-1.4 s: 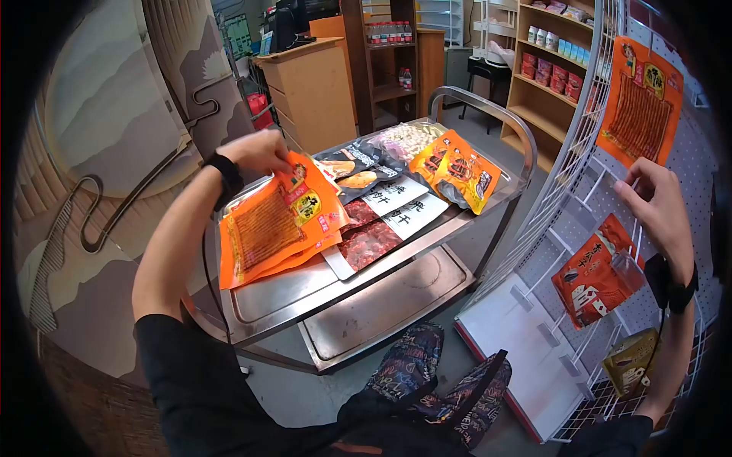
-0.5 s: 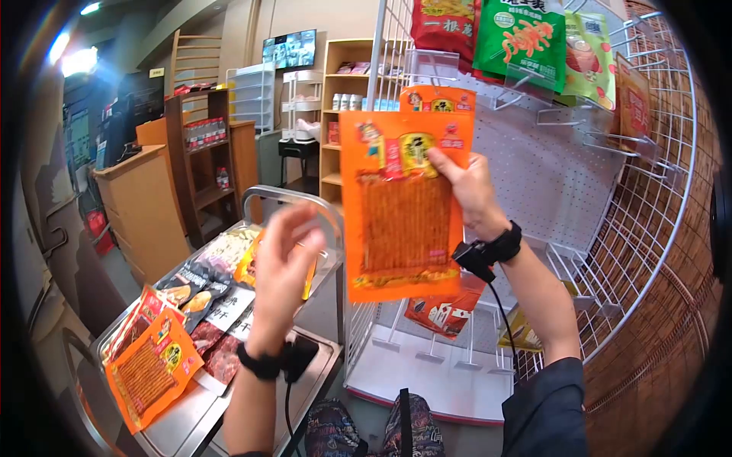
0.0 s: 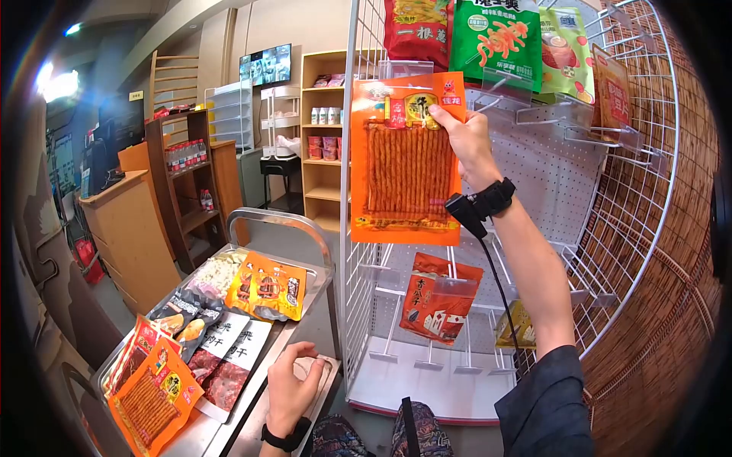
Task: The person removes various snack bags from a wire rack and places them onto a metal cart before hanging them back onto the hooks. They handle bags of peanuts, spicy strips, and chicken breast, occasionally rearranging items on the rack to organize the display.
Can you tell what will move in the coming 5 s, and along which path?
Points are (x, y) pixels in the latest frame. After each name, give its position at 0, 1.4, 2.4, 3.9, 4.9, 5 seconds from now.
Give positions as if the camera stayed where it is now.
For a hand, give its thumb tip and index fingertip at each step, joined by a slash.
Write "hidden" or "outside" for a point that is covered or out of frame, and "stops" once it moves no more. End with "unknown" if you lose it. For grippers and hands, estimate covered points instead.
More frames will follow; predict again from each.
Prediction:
large orange spicy strips bag: (407, 154) (417, 161) (381, 166) stops
large orange spicy strips bag: (154, 400) (154, 400) (148, 410) (299, 349) (406, 163) (405, 160)
left hand: (319, 361)/(310, 348) (297, 394)/(287, 376) (200, 408)/(195, 408) (397, 425)/(372, 382) (338, 420)/(345, 400) (334, 418)/(344, 400)
right hand: (433, 107)/(428, 110) (437, 137)/(436, 142) (459, 124)/(455, 136) (389, 437)/(312, 332) (429, 108)/(428, 104) (427, 103)/(426, 101)

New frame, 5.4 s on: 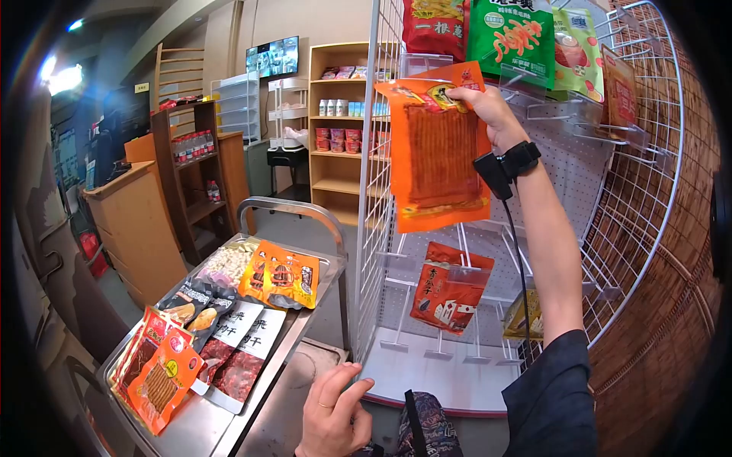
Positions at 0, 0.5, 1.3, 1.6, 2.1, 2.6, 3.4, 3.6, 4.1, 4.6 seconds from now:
large orange spicy strips bag: (440, 149) (446, 150) (445, 146) (437, 142) (425, 143) (426, 146) (422, 202) stops
small orange spicy strips bag: (165, 383) (165, 383) (165, 383) (165, 383) (165, 383) (165, 383) (163, 390) (161, 391) (154, 381) (377, 248)
right hand: (449, 89)/(448, 89) (449, 86)/(446, 87) (450, 82)/(448, 84) (446, 79)/(445, 83) (442, 100)/(445, 106) (437, 125)/(441, 121) (428, 185)/(428, 166) (374, 238)/(374, 220) (330, 280)/(328, 265) (395, 215)/(376, 235)

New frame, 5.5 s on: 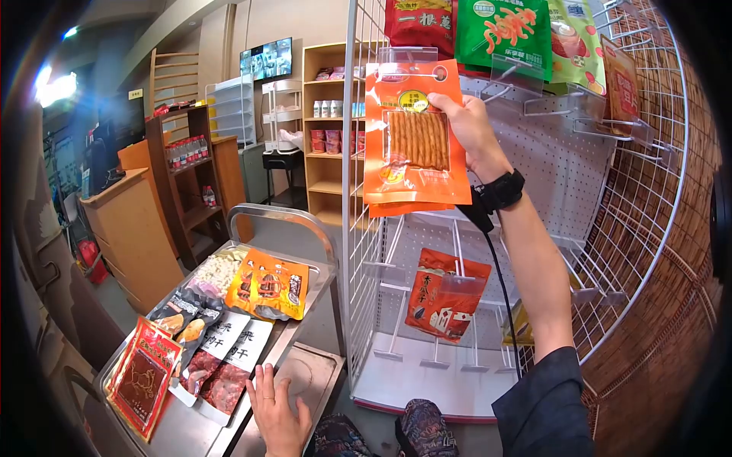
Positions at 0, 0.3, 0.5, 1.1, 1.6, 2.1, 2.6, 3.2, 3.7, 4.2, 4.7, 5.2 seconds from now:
small orange spicy strips bag: (415, 135) (416, 137) (417, 141) (409, 139) (414, 136) (409, 149) (409, 149) (409, 149) hidden hidden hidden hidden
red and gold snack bag: (143, 377) (143, 377) (143, 377) (143, 377) (143, 377) (143, 389) (103, 320) (410, 224) (422, 159) (422, 158) (417, 159) (412, 148)
left hand: (298, 402)/(286, 381) (297, 402)/(290, 385) (295, 405)/(287, 387) (298, 405)/(292, 391) (359, 370)/(346, 364) (185, 361)/(159, 352) (85, 281)/(84, 290) (349, 362)/(342, 326) (295, 385)/(289, 377) (297, 386)/(287, 376) unknown
right hand: (431, 95)/(428, 103) (431, 98)/(426, 105) (430, 101)/(425, 109) (415, 126)/(419, 124) (429, 141)/(449, 124) (438, 179)/(444, 151) (348, 277)/(337, 254) (431, 168)/(417, 168) (440, 105)/(430, 109) (438, 101)/(428, 106) (436, 106)/(426, 110) (430, 95)/(420, 99)

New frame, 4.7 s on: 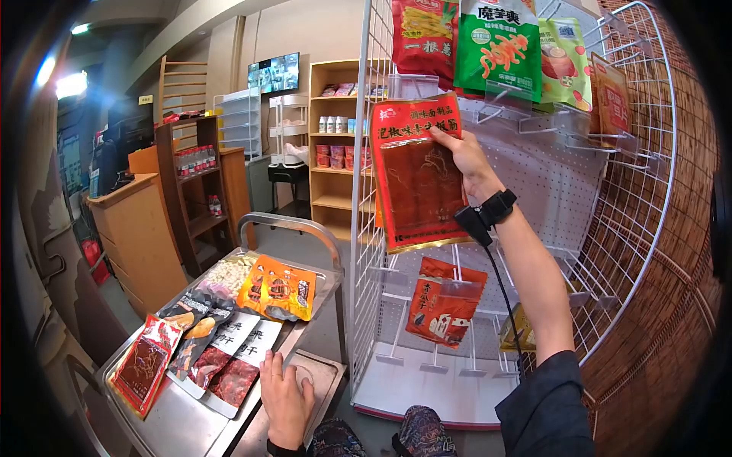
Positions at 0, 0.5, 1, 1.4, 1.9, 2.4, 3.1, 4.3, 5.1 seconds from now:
red and gold snack bag: (144, 363) (144, 363) (144, 363) (144, 363) (144, 363) (138, 362) (253, 238) (422, 169) (419, 155)
right hand: (436, 127)/(428, 131) (431, 117)/(422, 120) (430, 123)/(424, 126) (422, 141)/(420, 138) (430, 163)/(430, 156) (433, 167)/(437, 168) (294, 332)/(271, 228) (441, 139)/(431, 137) (430, 170)/(430, 171)

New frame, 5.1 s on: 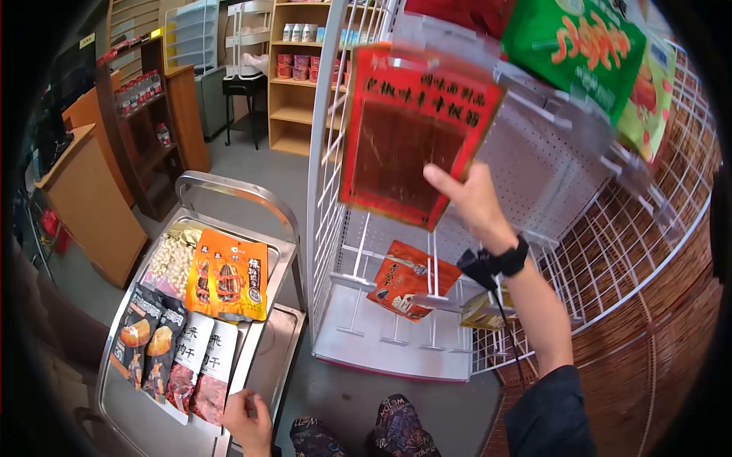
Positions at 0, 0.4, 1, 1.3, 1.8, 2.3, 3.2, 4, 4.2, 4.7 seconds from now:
black chicken breast pouch: (135, 334) (135, 334) (135, 334) (139, 330) (132, 338) (182, 364) (560, 188) (542, 153) (520, 149) (487, 150)
left hand: (255, 397)/(251, 396) outside (132, 344)/(122, 333) (131, 310)/(120, 303) (125, 326)/(123, 318) (164, 381)/(171, 343) (525, 147)/(519, 150) (485, 296)/(477, 282) (453, 449)/(449, 439) outside
right hand: (430, 168)/(426, 161) (469, 296)/(475, 270) outside outside outside/(342, 453) (208, 412)/(237, 343) (555, 217)/(542, 218) (532, 188)/(530, 190) (513, 181)/(513, 178) (498, 178)/(501, 171)

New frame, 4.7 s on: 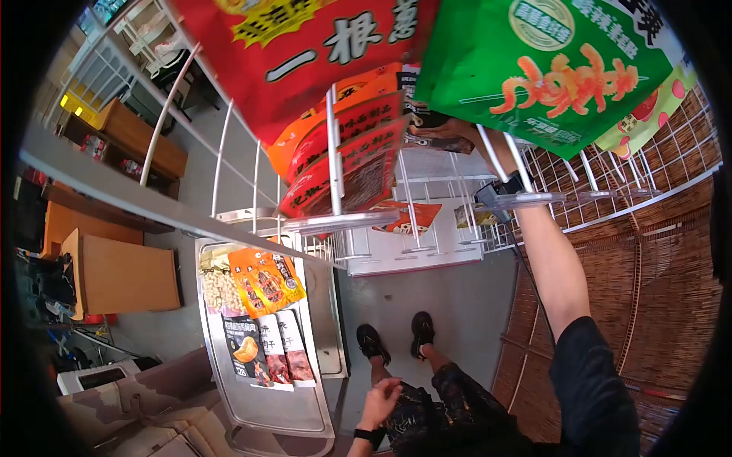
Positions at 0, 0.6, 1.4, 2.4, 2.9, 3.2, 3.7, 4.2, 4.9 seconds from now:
black chicken breast pouch: (246, 350) (244, 347) (221, 370) (482, 240) (488, 220) (481, 206) (437, 150) hidden hidden
white beef jerky bag: (273, 351) (273, 351) (273, 351) (273, 351) (273, 351) (273, 351) (273, 351) (273, 351) (288, 348)
left hand: (399, 387)/(397, 381) (247, 356)/(239, 357) (213, 385)/(214, 389) (441, 225)/(444, 222) (444, 201)/(443, 195) (444, 193)/(438, 186) (435, 377)/(432, 368) (261, 371)/(262, 368) (247, 353)/(241, 351)
right hand: (456, 129)/(459, 116) (432, 334)/(433, 324) (327, 382)/(322, 373) (501, 234)/(495, 224) (505, 210)/(498, 201) (496, 200)/(489, 193) (469, 134)/(469, 125) (500, 207)/(504, 192) (296, 365)/(295, 353)

